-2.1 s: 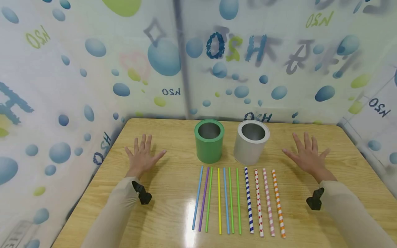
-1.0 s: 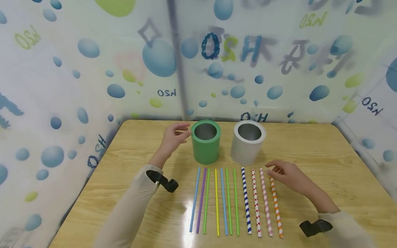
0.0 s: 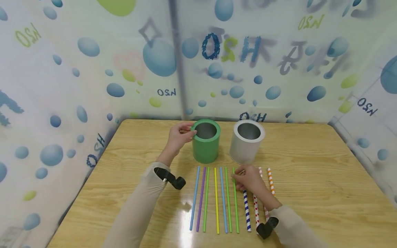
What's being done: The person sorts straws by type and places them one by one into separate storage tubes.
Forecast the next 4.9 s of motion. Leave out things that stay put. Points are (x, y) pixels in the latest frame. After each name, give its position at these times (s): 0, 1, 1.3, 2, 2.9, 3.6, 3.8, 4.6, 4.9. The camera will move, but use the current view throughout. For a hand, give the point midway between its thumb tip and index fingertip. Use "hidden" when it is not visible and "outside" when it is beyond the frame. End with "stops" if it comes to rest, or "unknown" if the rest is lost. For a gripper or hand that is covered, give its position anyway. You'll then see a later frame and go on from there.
green plastic straw: (236, 200) (235, 200) (235, 200) (237, 199) (235, 179) (229, 150) (227, 142) (205, 106) (203, 113)
right hand: (230, 175) (228, 176) (228, 176) (228, 177) (231, 157) (224, 129) (220, 119) (197, 87) (195, 97)

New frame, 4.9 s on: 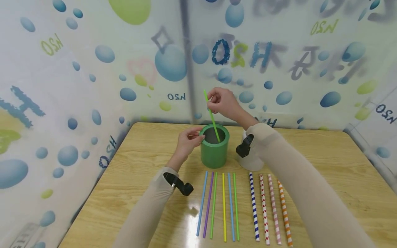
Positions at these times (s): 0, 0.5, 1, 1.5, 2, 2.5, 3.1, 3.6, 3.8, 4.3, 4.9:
green plastic straw: (212, 117) (215, 128) (211, 133) stops
right hand: (205, 102) (209, 113) (207, 124) (206, 127) (205, 127) (206, 126) (216, 130) (227, 145) (229, 153) (232, 168) (231, 177)

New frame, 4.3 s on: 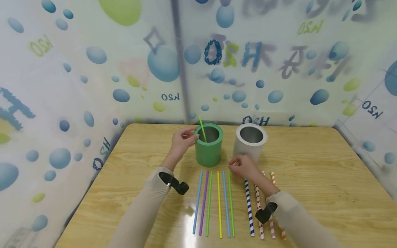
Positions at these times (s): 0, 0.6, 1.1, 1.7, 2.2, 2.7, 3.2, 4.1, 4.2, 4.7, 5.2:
green plastic straw: (231, 204) (231, 204) (231, 204) (231, 203) (232, 203) (232, 203) (232, 202) (231, 191) (231, 188) (228, 163) (223, 131)
right hand: (226, 166) (225, 175) (225, 177) (225, 177) (225, 178) (226, 179) (227, 179) (226, 164) (226, 162) (224, 137) (219, 107)

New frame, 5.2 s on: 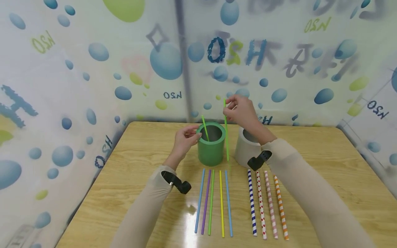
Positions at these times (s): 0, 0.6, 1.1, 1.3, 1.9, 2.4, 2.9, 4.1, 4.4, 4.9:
green plastic straw: (226, 130) (220, 105) (213, 114) (212, 120) (209, 130) stops
right hand: (223, 106) (215, 80) (208, 91) (206, 100) (204, 118) (203, 122) (203, 123) (215, 129) (218, 134) (221, 150)

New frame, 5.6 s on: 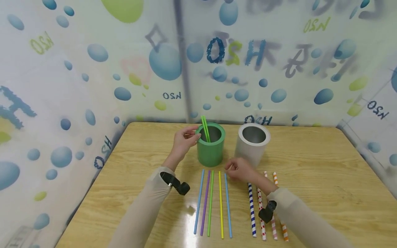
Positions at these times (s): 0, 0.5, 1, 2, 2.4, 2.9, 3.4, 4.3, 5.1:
blue plastic straw: (228, 205) (228, 205) (228, 204) (235, 202) (235, 203) (234, 202) (232, 200) (230, 186) (230, 145)
right hand: (223, 171) (224, 175) (223, 176) (223, 177) (224, 179) (225, 179) (223, 174) (222, 160) (225, 121)

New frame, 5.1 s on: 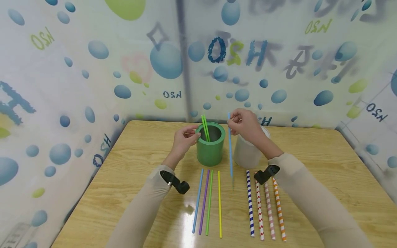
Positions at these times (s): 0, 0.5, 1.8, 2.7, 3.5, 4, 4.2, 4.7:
blue plastic straw: (230, 145) (224, 125) (216, 116) (213, 130) stops
right hand: (226, 121) (221, 100) (211, 97) (208, 121) (205, 120) (206, 119) (209, 119) (219, 136)

